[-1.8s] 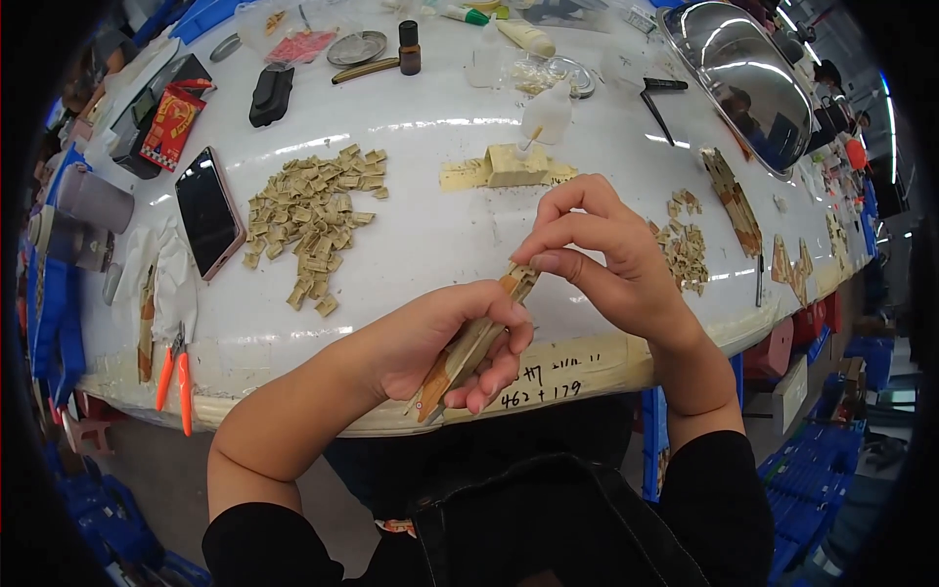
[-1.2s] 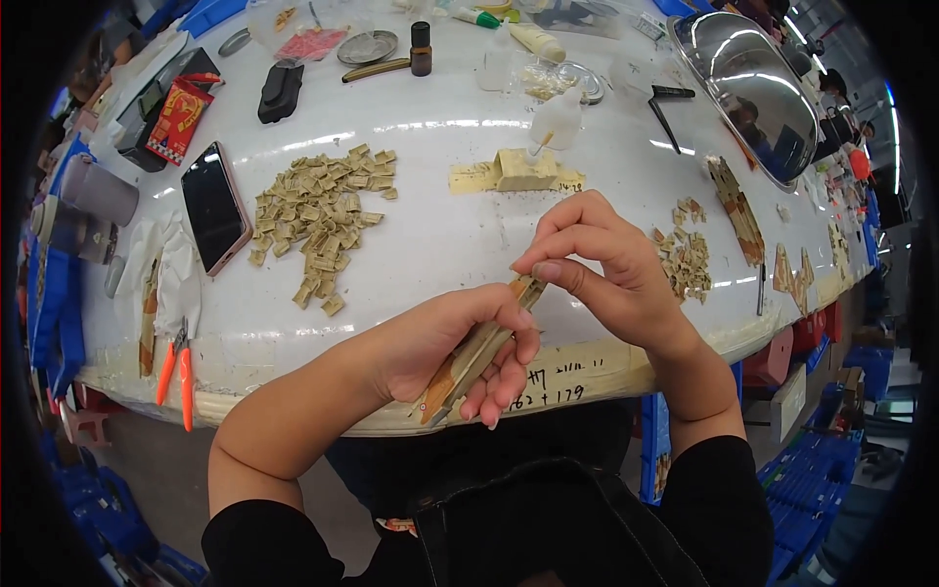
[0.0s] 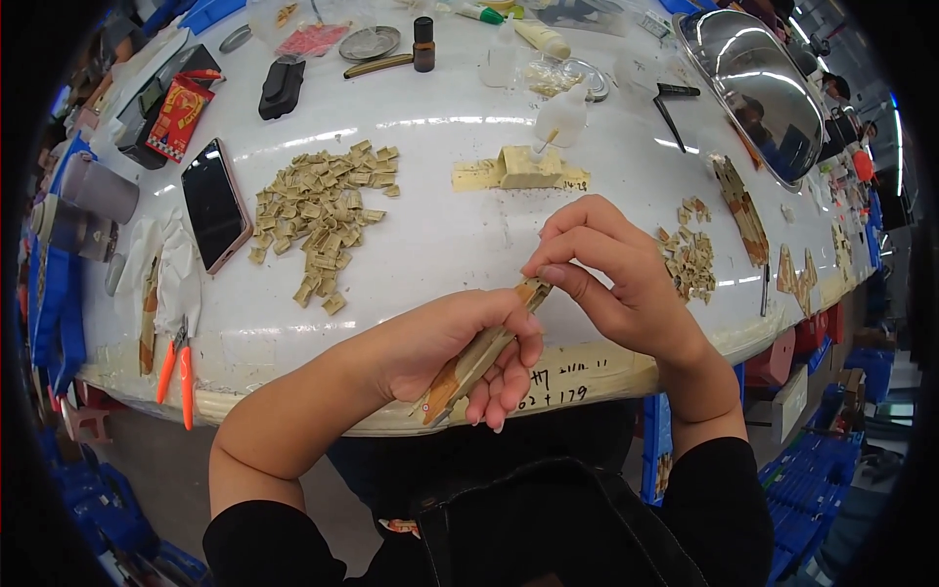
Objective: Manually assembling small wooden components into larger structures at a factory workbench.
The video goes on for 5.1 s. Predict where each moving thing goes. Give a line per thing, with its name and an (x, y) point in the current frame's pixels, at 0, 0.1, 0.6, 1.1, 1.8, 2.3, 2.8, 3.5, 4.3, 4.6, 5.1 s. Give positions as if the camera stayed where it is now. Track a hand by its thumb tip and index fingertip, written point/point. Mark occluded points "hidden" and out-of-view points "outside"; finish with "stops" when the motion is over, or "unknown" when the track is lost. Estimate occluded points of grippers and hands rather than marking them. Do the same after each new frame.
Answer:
tan and brown model aircraft fuselage: (486, 343) (483, 342) (508, 321) (504, 296) (502, 288) (500, 285) (493, 259) (483, 225) (476, 239) stops
glue needle with cream handle: (549, 139) (549, 139) (549, 139) (549, 139) (621, 114) (590, 206) (583, 210) (568, 135) (579, 224) (561, 230) (555, 225)
left hand: (525, 320)/(527, 366) (520, 320)/(528, 362) (536, 337)/(537, 381) (507, 258)/(527, 345) (494, 245)/(506, 339) (487, 234)/(503, 326) unknown
right hand: (549, 274)/(536, 276) (549, 272)/(536, 274) (583, 238)/(561, 236) (589, 149)/(569, 143) (630, 123)/(629, 109) (595, 215)/(594, 201) (588, 226)/(588, 211) (571, 145)/(577, 139) (573, 241)/(582, 216) (557, 242)/(564, 218) (564, 238)/(567, 216)

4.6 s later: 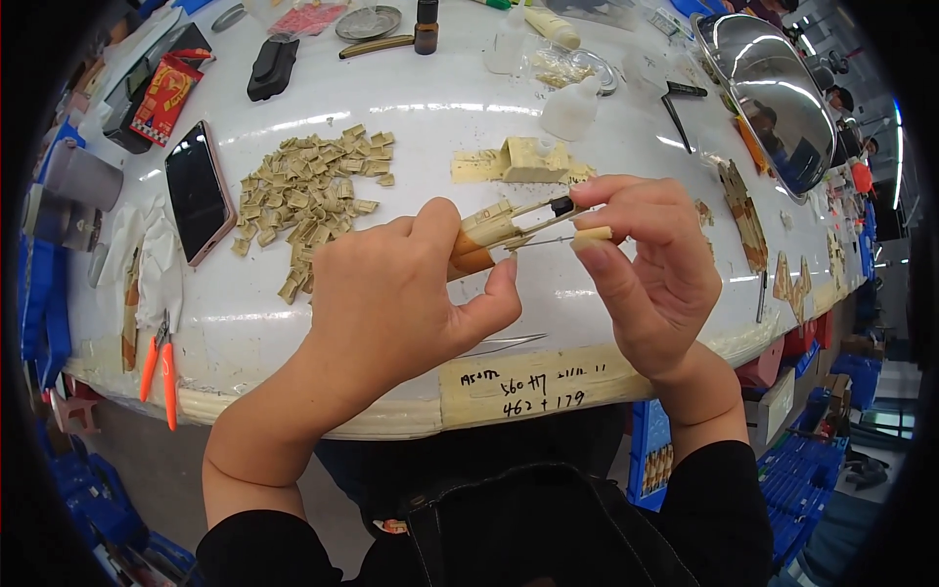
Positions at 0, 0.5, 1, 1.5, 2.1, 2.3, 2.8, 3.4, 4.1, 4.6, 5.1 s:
tan and brown model aircraft fuselage: (477, 238) (473, 240) (491, 222) (440, 212) (454, 219) (453, 221) (459, 230) (496, 276) (490, 336) (489, 336) (493, 328)
glue needle with cream handle: (575, 236) (568, 231) (593, 124) (560, 138) stops
small tan and brown model piece: hidden hidden hidden hidden hidden (646, 226) (643, 199) (611, 224) (533, 283) hidden hidden
left hand: (489, 264)/(440, 259) (487, 266)/(438, 261) (487, 256)/(446, 290) (403, 174)/(432, 275) (414, 182)/(440, 287) (415, 185)/(442, 288) (425, 193)/(447, 291) (479, 236)/(489, 330) (511, 319)/(514, 375) (506, 308)/(518, 361) (490, 272)/(529, 348)
right hand: (569, 248)/(580, 223) (576, 244)/(582, 222) (603, 131)/(608, 122) (644, 171)/(655, 176) (646, 232)/(655, 217) (653, 231)/(658, 213) (653, 203)/(659, 195) (655, 168)/(656, 167) (560, 279)/(556, 270) (557, 280)/(548, 276) (560, 275)/(548, 273)

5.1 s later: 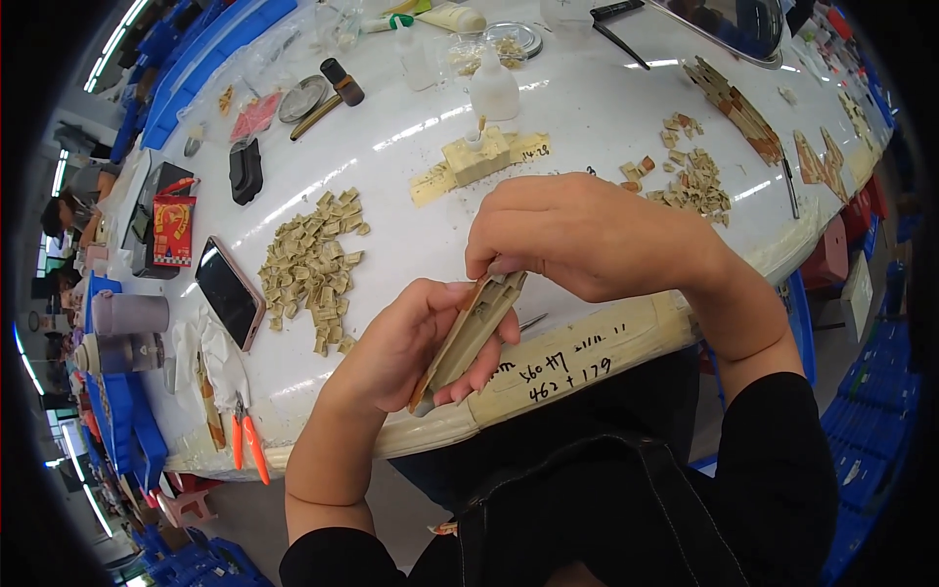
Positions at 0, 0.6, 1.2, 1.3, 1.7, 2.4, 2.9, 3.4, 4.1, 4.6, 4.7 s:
tan and brown model aircraft fuselage: (472, 329) (468, 326) (466, 293) (466, 292) (469, 289) (467, 282) (454, 267) (455, 270) (461, 277) (470, 284) (471, 285)
small tan and brown model piece: hidden hidden (500, 277) (499, 275) (501, 274) (502, 271) (500, 251) (497, 256) (500, 267) (510, 274) (511, 276)
left hand: (453, 280)/(515, 336) (461, 285)/(507, 336) (486, 312)/(465, 299) (485, 310)/(463, 298) (485, 307)/(455, 291) (476, 313)/(454, 284) (465, 297)/(438, 264) (459, 304)/(434, 263) (458, 317)/(432, 275) (464, 323)/(440, 279) (467, 324)/(442, 283)
right hand: (521, 258)/(501, 263) (516, 268)/(492, 270) (509, 293)/(477, 264) (507, 294)/(476, 266) (508, 289)/(473, 260) (519, 272)/(471, 244) (513, 262)/(466, 224) (511, 268)/(464, 228) (515, 281)/(474, 236) (528, 295)/(479, 251) (531, 298)/(482, 249)

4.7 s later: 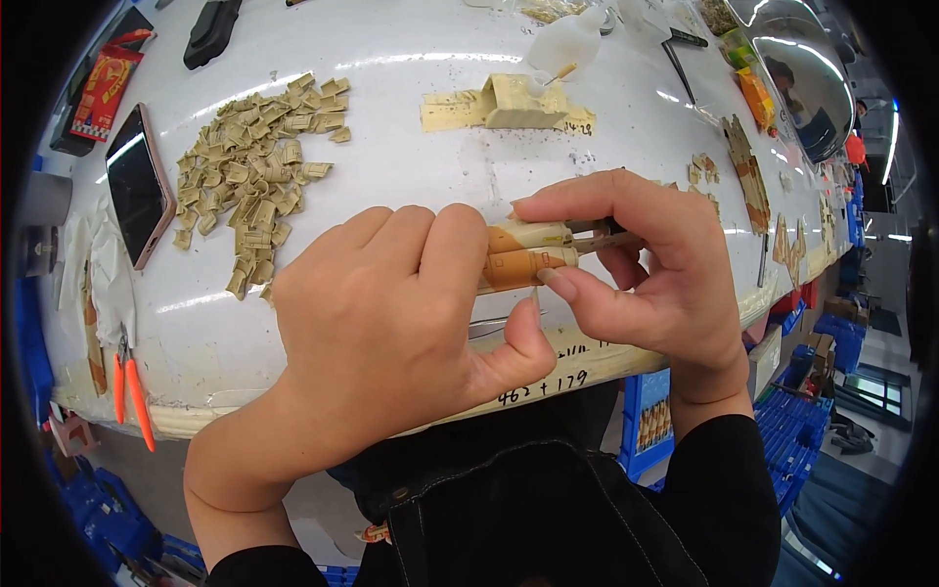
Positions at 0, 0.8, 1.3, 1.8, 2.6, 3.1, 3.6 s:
tan and brown model aircraft fuselage: (496, 258) (498, 255) (500, 254) (504, 263) (489, 255) (469, 219) (461, 226)
glue needle with cream handle: (562, 73) (562, 73) (562, 73) (562, 73) (562, 73) (564, 69) (555, 160)
left hand: (465, 305)/(456, 243) (471, 299)/(456, 251) (467, 302)/(454, 249) (477, 307)/(465, 255) (493, 285)/(450, 265) (444, 164)/(491, 242) (443, 162)/(490, 240)
right hand: (570, 297)/(532, 217) outside (718, 566)/(698, 584) (584, 306)/(549, 217) (568, 259)/(537, 212) (561, 78)/(558, 66) (554, 169)/(569, 150)

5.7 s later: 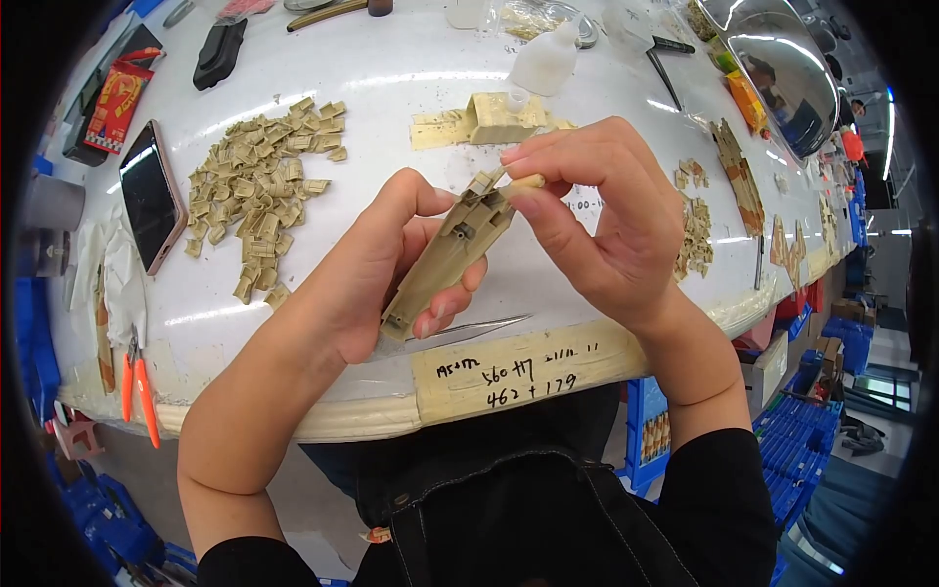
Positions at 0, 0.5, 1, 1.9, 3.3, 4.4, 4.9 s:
glue needle with cream handle: (516, 185) (516, 188) (515, 191) (583, 73) (555, 77) (540, 90) (540, 90)

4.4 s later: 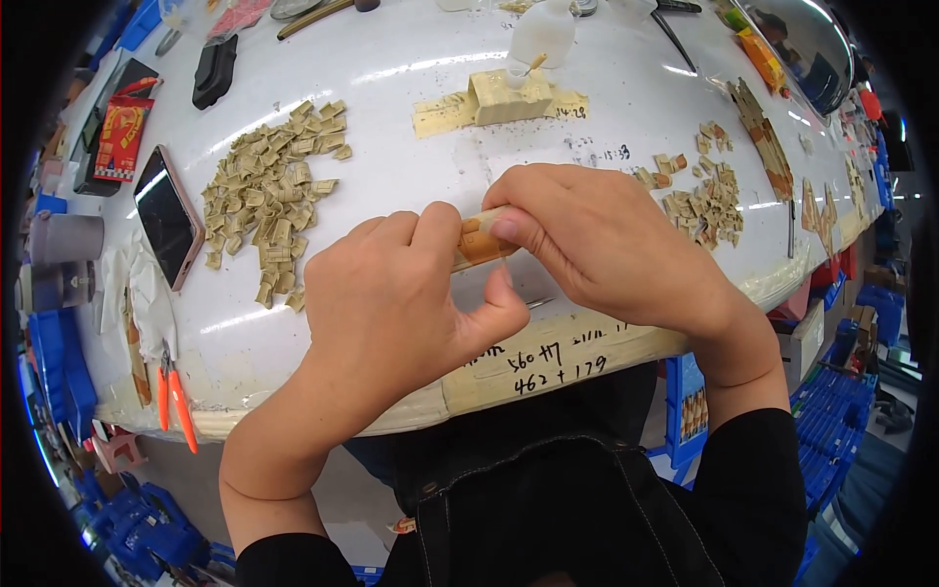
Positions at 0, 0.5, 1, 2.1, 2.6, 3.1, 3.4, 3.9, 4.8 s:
tan and brown model aircraft fuselage: (467, 241) (465, 236) (472, 235) (481, 244) (486, 241) (493, 242) (489, 234) (477, 250) (460, 250)
left hand: (477, 270)/(441, 253) (469, 272)/(441, 245) (479, 267)/(445, 249) (488, 274)/(448, 251) (484, 275)/(448, 257) (481, 280)/(452, 254) (495, 272)/(450, 254) (495, 281)/(440, 257) (479, 282)/(428, 267)
right hand: (504, 223)/(511, 218) (511, 222)/(502, 208) (533, 254)/(501, 206) (544, 265)/(507, 215) (548, 269)/(502, 213) (553, 273)/(507, 216) (533, 269)/(506, 213) (524, 284)/(504, 228) (499, 282)/(497, 241)

